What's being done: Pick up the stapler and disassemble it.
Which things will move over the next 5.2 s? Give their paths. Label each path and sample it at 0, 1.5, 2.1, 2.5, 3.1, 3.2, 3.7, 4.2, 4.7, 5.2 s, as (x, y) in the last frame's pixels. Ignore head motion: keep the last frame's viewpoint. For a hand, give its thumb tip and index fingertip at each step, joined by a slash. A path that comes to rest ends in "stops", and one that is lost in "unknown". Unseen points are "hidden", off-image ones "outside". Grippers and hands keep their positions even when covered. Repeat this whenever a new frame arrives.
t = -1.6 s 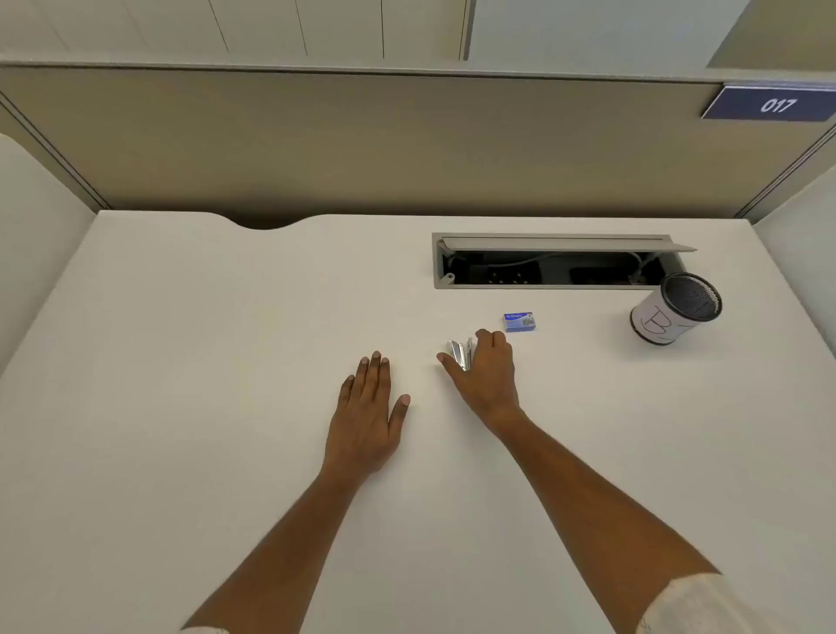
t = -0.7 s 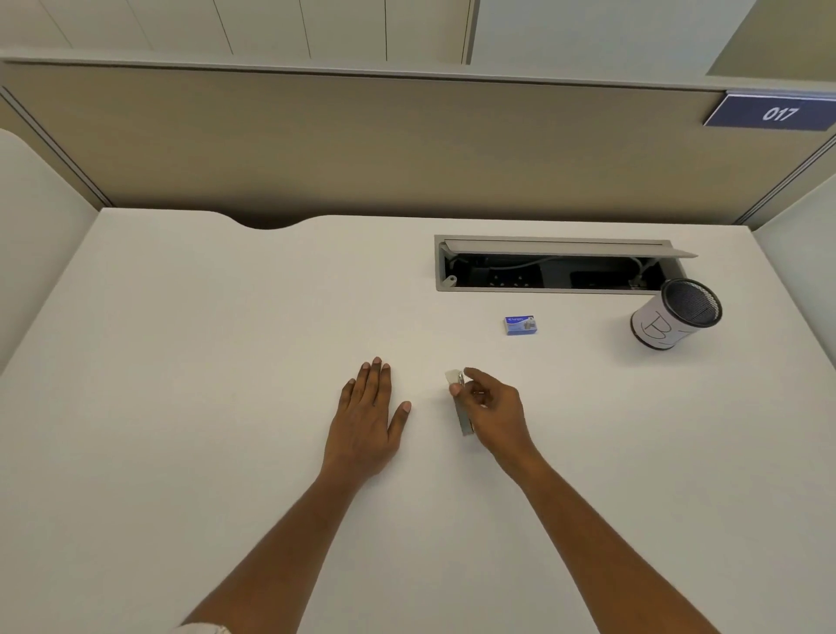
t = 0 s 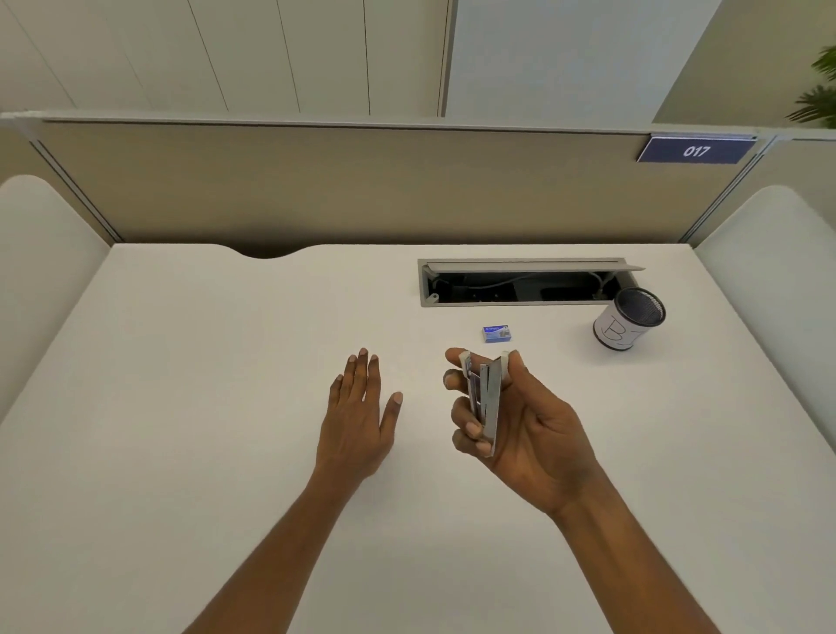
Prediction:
silver metal stapler: (486, 399) (488, 476) (487, 481) (485, 478) (484, 485) (477, 479) (477, 470) (471, 448) (476, 441) (463, 450)
left hand: (393, 393)/(371, 357) (454, 421)/(469, 405) (452, 427)/(468, 414) (442, 421)/(458, 404) (450, 432)/(466, 416) (443, 425)/(459, 411) (440, 416)/(459, 402) (429, 392)/(450, 384) (424, 395)/(440, 381) (449, 431)/(456, 418)
right hand: (500, 354)/(442, 359) (494, 405)/(442, 435) (486, 407)/(439, 439) (500, 394)/(426, 429) (477, 404)/(433, 439) (479, 397)/(426, 433) (479, 387)/(427, 423) (485, 368)/(424, 404) (490, 363)/(434, 408) (456, 383)/(426, 425)

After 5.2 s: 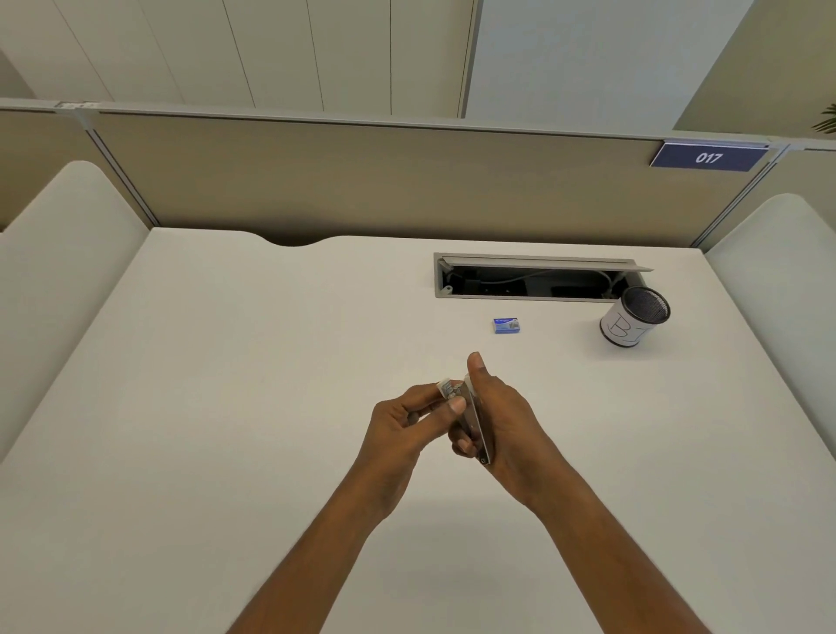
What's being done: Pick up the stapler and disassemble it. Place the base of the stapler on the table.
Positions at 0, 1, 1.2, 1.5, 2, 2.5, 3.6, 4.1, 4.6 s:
silver metal stapler: (470, 414) (457, 423) (459, 420) (459, 423) (458, 428) (456, 416) (427, 415) (435, 444) (435, 455)
left hand: (459, 397)/(465, 389) (454, 411)/(453, 396) (458, 400)/(456, 395) (455, 399)/(452, 400) (429, 389)/(432, 387) (409, 382)/(411, 357) (383, 370)/(389, 345) (399, 377)/(410, 355) (401, 381)/(413, 362)
right hand: (468, 352)/(438, 393) (455, 399)/(442, 384) (463, 393)/(449, 378) (465, 395)/(451, 380) (491, 389)/(480, 381) (493, 403)/(492, 379) (465, 425)/(467, 406) (413, 379)/(400, 366) (415, 398)/(404, 387)

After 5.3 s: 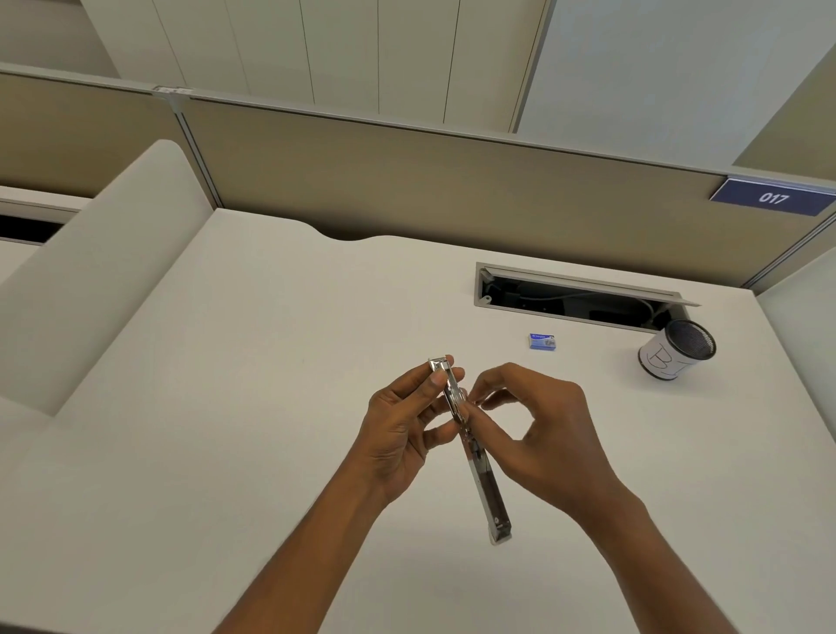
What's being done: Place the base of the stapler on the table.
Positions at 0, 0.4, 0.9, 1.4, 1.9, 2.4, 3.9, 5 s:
silver metal stapler: (473, 447) (474, 434) (491, 423) (488, 426) (490, 446) (487, 444) (480, 462) (485, 463)
left hand: (444, 376)/(457, 360) (443, 370)/(453, 354) (494, 372)/(498, 342) (480, 367)/(484, 344) (488, 379)/(495, 365) (478, 378)/(483, 367) (470, 392)/(478, 378) (473, 389)/(484, 380)
right hand: (465, 405)/(472, 394) (487, 425)/(485, 415) (523, 388)/(461, 397) (507, 399)/(442, 412) (576, 339)/(484, 343) (526, 361)/(484, 351) (491, 382)/(480, 370) (492, 386)/(477, 375)

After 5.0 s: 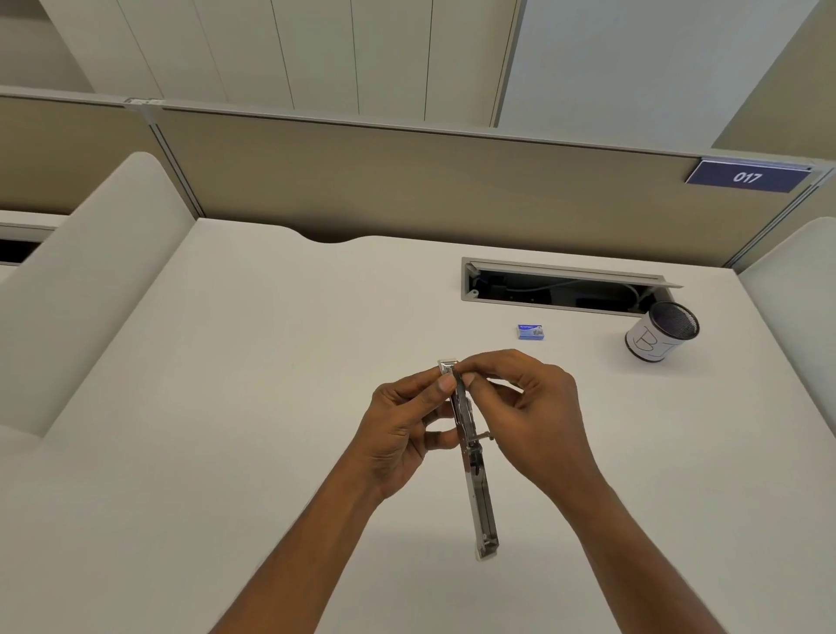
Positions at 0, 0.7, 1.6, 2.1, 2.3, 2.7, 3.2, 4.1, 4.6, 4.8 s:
left hand: (456, 380)/(468, 371) (455, 375)/(467, 366) (457, 368)/(466, 360) (455, 372)/(461, 365) (460, 373)/(469, 366) (462, 375)/(469, 369) (464, 373)/(472, 368) (496, 373)/(493, 374) (503, 403)/(492, 388) (504, 399)/(495, 393)
right hand: (474, 376)/(458, 366) (469, 369)/(454, 360) (467, 368)/(461, 355) (464, 376)/(459, 368) (463, 373)/(465, 368) (474, 383)/(463, 371) (471, 387)/(463, 378) (512, 365)/(453, 368) (504, 376)/(453, 378) (502, 384)/(466, 383)

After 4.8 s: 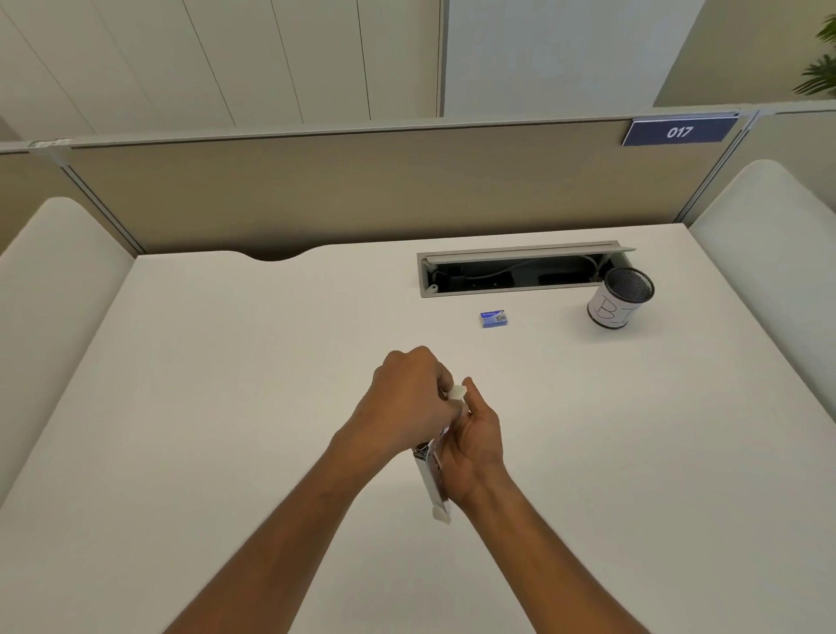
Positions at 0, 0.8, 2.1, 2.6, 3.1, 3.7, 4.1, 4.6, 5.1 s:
silver metal stapler: (425, 456) (427, 459) (429, 456) (434, 454) (434, 428) (413, 403) (407, 366) stops
left hand: (459, 399)/(451, 393) (478, 393)/(471, 373) (465, 400)/(460, 385) (454, 398)/(447, 384) (418, 378)/(426, 369) (383, 370)/(386, 354) (373, 343)/(374, 330) (377, 354)/(374, 345) (380, 350)/(376, 343)
right hand: (460, 381)/(420, 388) (453, 390)/(432, 392) (454, 383)/(421, 386) (463, 389)/(423, 382) (467, 364)/(454, 364) (475, 352)/(472, 350) (454, 358)/(441, 361) (482, 381)/(470, 384) (469, 357)/(466, 353)

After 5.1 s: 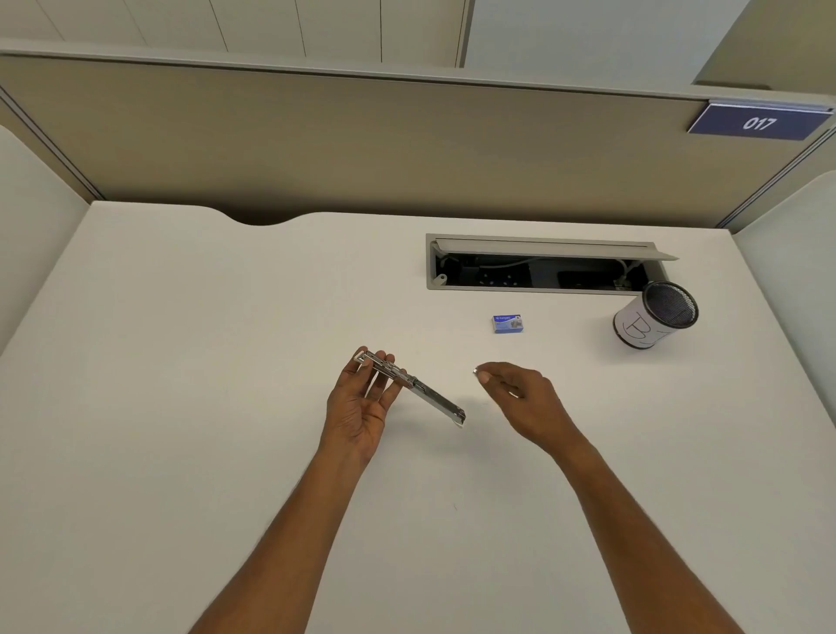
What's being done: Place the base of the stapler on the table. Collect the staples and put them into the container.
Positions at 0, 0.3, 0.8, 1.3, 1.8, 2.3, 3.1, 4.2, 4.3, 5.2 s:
small strip of staples: (475, 371) (475, 371) hidden hidden hidden hidden (484, 432) (487, 442) (486, 442) (477, 439)
left hand: (377, 362)/(372, 351) (381, 362)/(376, 349) (378, 387)/(375, 368) (380, 397)/(386, 385) (391, 405)/(373, 376) (400, 433)/(383, 416) stops
right hand: (481, 380)/(477, 372) (452, 412)/(451, 397) (458, 384)/(448, 375) (455, 391)/(449, 383) (474, 360)/(461, 354) (440, 361)/(426, 362) (508, 473)/(486, 443) (461, 436)/(484, 407) (463, 441)/(481, 419) (476, 453)/(474, 431)

